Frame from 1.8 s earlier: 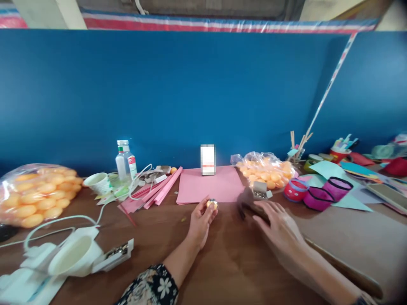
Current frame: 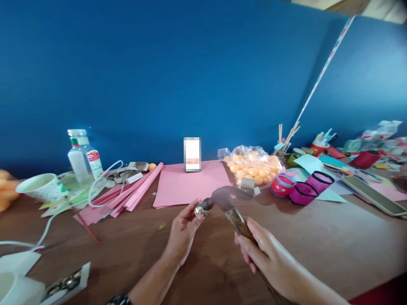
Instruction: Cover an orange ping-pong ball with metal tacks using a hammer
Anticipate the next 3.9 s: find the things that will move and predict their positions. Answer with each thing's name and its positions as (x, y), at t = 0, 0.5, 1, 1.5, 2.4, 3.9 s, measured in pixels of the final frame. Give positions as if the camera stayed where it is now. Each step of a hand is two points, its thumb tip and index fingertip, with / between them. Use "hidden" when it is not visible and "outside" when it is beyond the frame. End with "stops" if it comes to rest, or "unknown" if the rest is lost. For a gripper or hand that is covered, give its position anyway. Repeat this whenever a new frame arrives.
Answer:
claw hammer with wooden handle: (244, 232) (253, 232) (251, 233) (243, 234) (249, 234) (248, 232)
left hand: (202, 214)/(198, 198) (203, 217)/(199, 199) (199, 212)/(197, 200) (195, 208)/(199, 207) (197, 211)/(197, 202) (195, 210)/(199, 206)

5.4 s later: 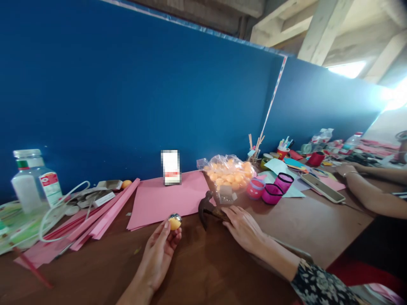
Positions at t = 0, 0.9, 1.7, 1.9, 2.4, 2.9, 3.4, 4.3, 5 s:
claw hammer with wooden handle: (223, 217) (242, 225) stops

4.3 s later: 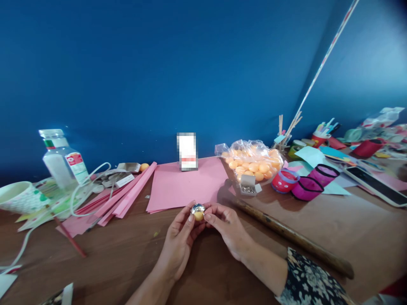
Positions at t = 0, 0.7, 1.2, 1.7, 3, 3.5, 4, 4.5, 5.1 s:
left hand: (194, 216)/(193, 201) (193, 216)/(194, 202) (194, 215)/(194, 201) (194, 216)/(193, 201) (197, 217)/(196, 201) (199, 218)/(197, 201) (199, 218)/(197, 201) (202, 220)/(198, 202) (202, 219)/(199, 208)
right hand: (206, 215)/(205, 218) (205, 216)/(206, 221) (205, 217)/(206, 222) (205, 217)/(206, 222) (205, 218)/(206, 221) (203, 218)/(210, 217) (204, 213)/(206, 210) (205, 212)/(204, 210) (203, 218)/(201, 210)

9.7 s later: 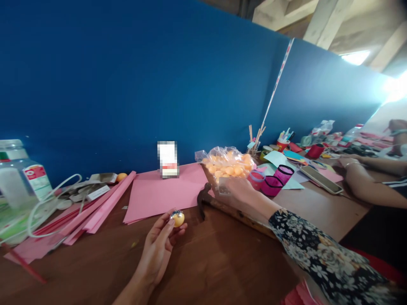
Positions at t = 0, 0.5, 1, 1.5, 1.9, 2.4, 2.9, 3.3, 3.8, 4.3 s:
right hand: (231, 186)/(229, 188) (228, 185)/(226, 186) (188, 213)/(188, 215) (186, 219)/(187, 221) (185, 221)/(187, 223) (185, 221)/(186, 224) stops

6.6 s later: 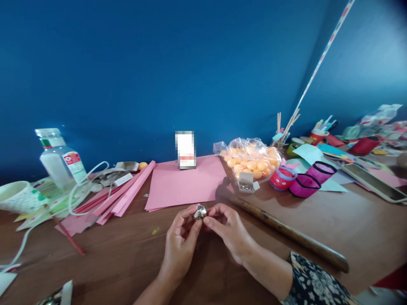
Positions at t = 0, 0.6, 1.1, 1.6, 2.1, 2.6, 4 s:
orange ping-pong ball studded with metal tacks: (200, 213) (199, 211) (200, 212) (200, 215) (200, 215) (202, 217) (205, 220)
right hand: (204, 218)/(210, 217) (204, 218)/(207, 218) (205, 216)/(209, 216) (205, 214)/(207, 212) (203, 222)/(202, 207) (205, 221)/(204, 209) (209, 222)/(204, 212)

